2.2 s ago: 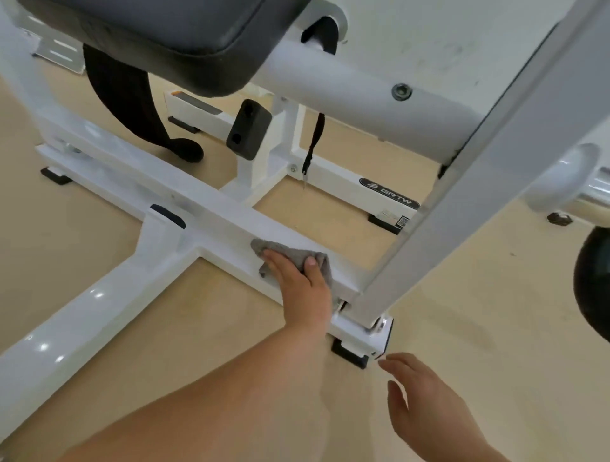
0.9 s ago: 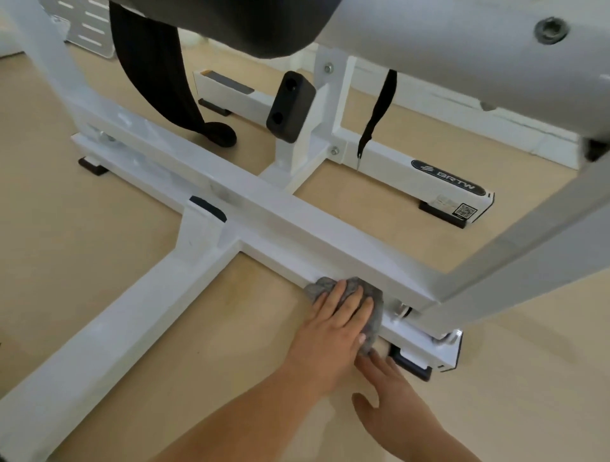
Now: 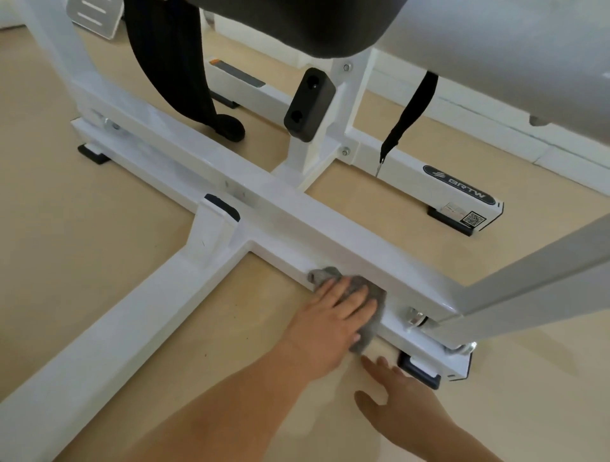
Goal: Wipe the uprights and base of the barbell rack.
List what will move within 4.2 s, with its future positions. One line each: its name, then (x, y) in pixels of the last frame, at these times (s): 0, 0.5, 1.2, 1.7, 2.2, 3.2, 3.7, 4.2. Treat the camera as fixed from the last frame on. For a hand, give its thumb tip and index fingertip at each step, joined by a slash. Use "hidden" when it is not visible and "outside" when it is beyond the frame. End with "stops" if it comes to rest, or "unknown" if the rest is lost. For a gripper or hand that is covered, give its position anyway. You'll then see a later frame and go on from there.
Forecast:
gray cleaning cloth: (355, 299) (289, 260) (303, 267) (283, 254) (301, 272) (375, 309) (436, 354) (512, 392)
left hand: (357, 329)/(372, 293) (301, 290)/(304, 251) (312, 295)/(323, 262) (290, 274)/(300, 248) (298, 283)/(297, 255) (387, 324)/(363, 294) (457, 368)/(426, 335) (500, 400)/(515, 404)
right hand: (356, 387)/(361, 345) (306, 385)/(340, 331) (310, 386)/(340, 332) (309, 386)/(341, 333) (376, 355)/(370, 335) (451, 397)/(443, 406) (509, 417)/(481, 383) (537, 397)/(530, 387)

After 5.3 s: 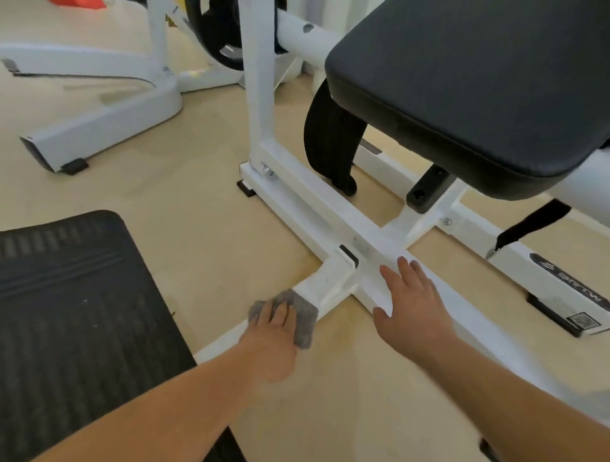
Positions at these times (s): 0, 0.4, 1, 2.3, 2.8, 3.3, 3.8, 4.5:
gray cleaning cloth: (289, 313) (310, 284) (326, 276) (300, 284) (262, 317) (261, 313) (264, 313) (316, 308)
left hand: (293, 345)/(289, 302) (325, 300)/(304, 269) (341, 300)/(325, 266) (308, 302)/(292, 271) (270, 346)/(250, 300) (277, 323)/(253, 295) (279, 325)/(261, 295) (337, 330)/(335, 303)
right hand: (376, 301)/(385, 259) (379, 292)/(391, 249) (383, 274)/(377, 246) (361, 295)/(385, 250) (317, 318)/(333, 274) (323, 342)/(327, 317) (320, 347)/(318, 332) (321, 305)/(309, 305)

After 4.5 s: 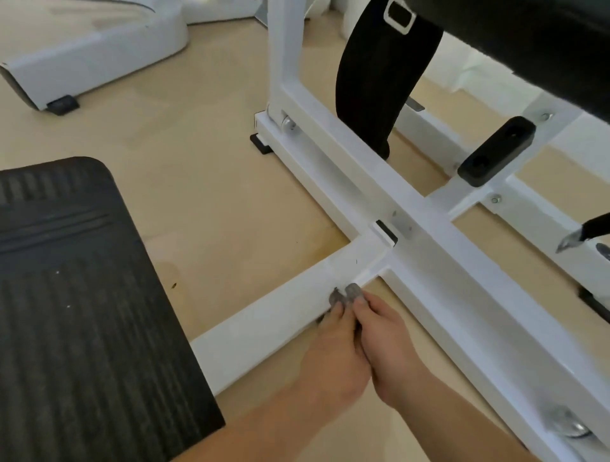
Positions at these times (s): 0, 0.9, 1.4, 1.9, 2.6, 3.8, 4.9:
gray cleaning cloth: (345, 297) (369, 291) (339, 310) (305, 343) (319, 328) (323, 318) (398, 202)
left hand: (372, 328)/(368, 292) (307, 312)/(308, 277) (296, 314)/(308, 281) (296, 330)/(304, 294) (261, 346)/(262, 311) (268, 316)/(255, 277) (406, 193)/(384, 165)
right hand: (352, 295)/(337, 294) (366, 282)/(383, 266) (325, 303)/(352, 292) (287, 335)/(311, 317) (288, 331)/(333, 304) (291, 331)/(324, 295) (456, 230)/(446, 203)

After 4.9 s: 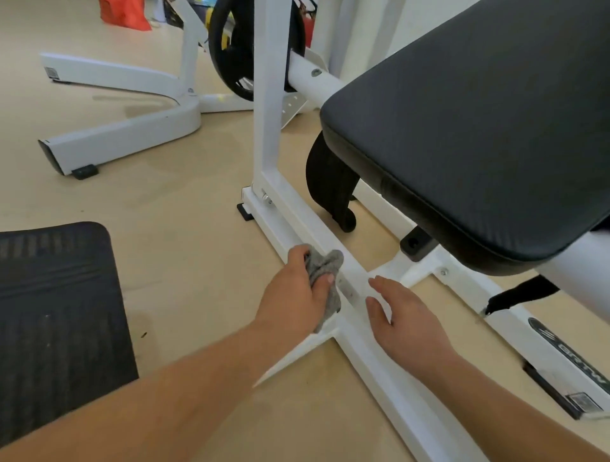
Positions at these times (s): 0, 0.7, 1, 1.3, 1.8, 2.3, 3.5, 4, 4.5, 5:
gray cleaning cloth: (324, 274) (339, 243) (341, 255) (330, 239) (311, 212) (323, 237) (302, 220) (293, 193) (296, 199) (298, 211)
left hand: (329, 268)/(316, 246) (346, 256)/(348, 234) (337, 271)/(350, 249) (334, 255)/(340, 231) (320, 228)/(321, 208) (318, 248)/(332, 234) (315, 231)/(302, 207) (304, 201)/(288, 186) (306, 210)/(295, 198) (317, 221)/(292, 196)
right hand: (371, 299)/(369, 276) (360, 315)/(363, 297) (351, 299)/(357, 289) (340, 303)/(354, 277) (318, 273)/(334, 257) (314, 279)/(336, 256) (322, 252)/(326, 235) (320, 260)/(322, 262) (315, 254)/(327, 235) (323, 264)/(329, 250)

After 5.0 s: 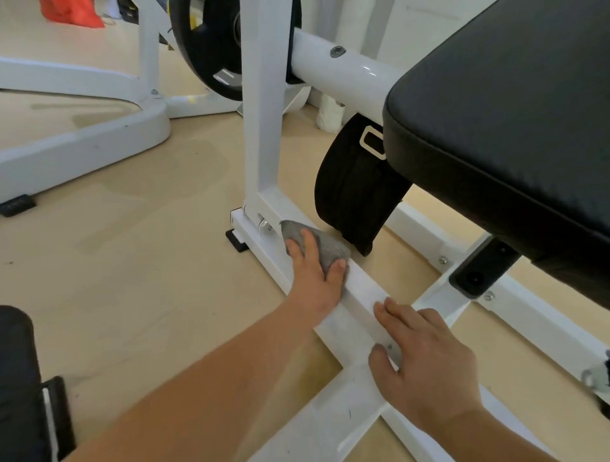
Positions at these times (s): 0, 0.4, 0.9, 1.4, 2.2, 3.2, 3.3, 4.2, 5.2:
gray cleaning cloth: (315, 246) (358, 293) (373, 301) (370, 395) (417, 362) outside outside outside hidden
left hand: (343, 259)/(305, 226) (387, 312)/(346, 270) (408, 345)/(374, 294) (372, 425)/(336, 372) (422, 387)/(424, 335) outside/(586, 461) outside/(575, 453) outside unknown
right hand: (378, 341)/(370, 305) (411, 341)/(397, 303) (498, 446)/(453, 364) (464, 437)/(445, 363) (484, 446)/(459, 371) outside outside outside unknown

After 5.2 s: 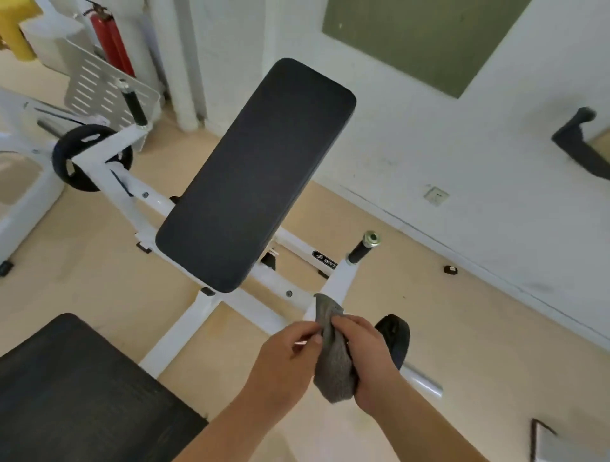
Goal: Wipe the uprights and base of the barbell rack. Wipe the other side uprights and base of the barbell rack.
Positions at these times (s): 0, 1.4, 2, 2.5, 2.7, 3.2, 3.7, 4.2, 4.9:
gray cleaning cloth: (333, 352) (331, 287) (462, 243) (425, 178) (389, 174) (331, 227) (313, 257) hidden hidden
left hand: (316, 336)/(330, 331) (337, 310)/(324, 283) (448, 241)/(442, 230) (418, 169)/(421, 164) (382, 172)/(381, 167) (334, 234)/(324, 233) (317, 271)/(307, 278) (342, 298)/(334, 305) (337, 303)/(334, 318)
right hand: (329, 325)/(327, 327) (375, 273)/(372, 278) (455, 222)/(448, 231) (409, 174)/(405, 178) (375, 171)/(373, 173) (321, 225)/(320, 224) (308, 259)/(306, 257) (311, 285)/(302, 291) (308, 283)/(296, 290)

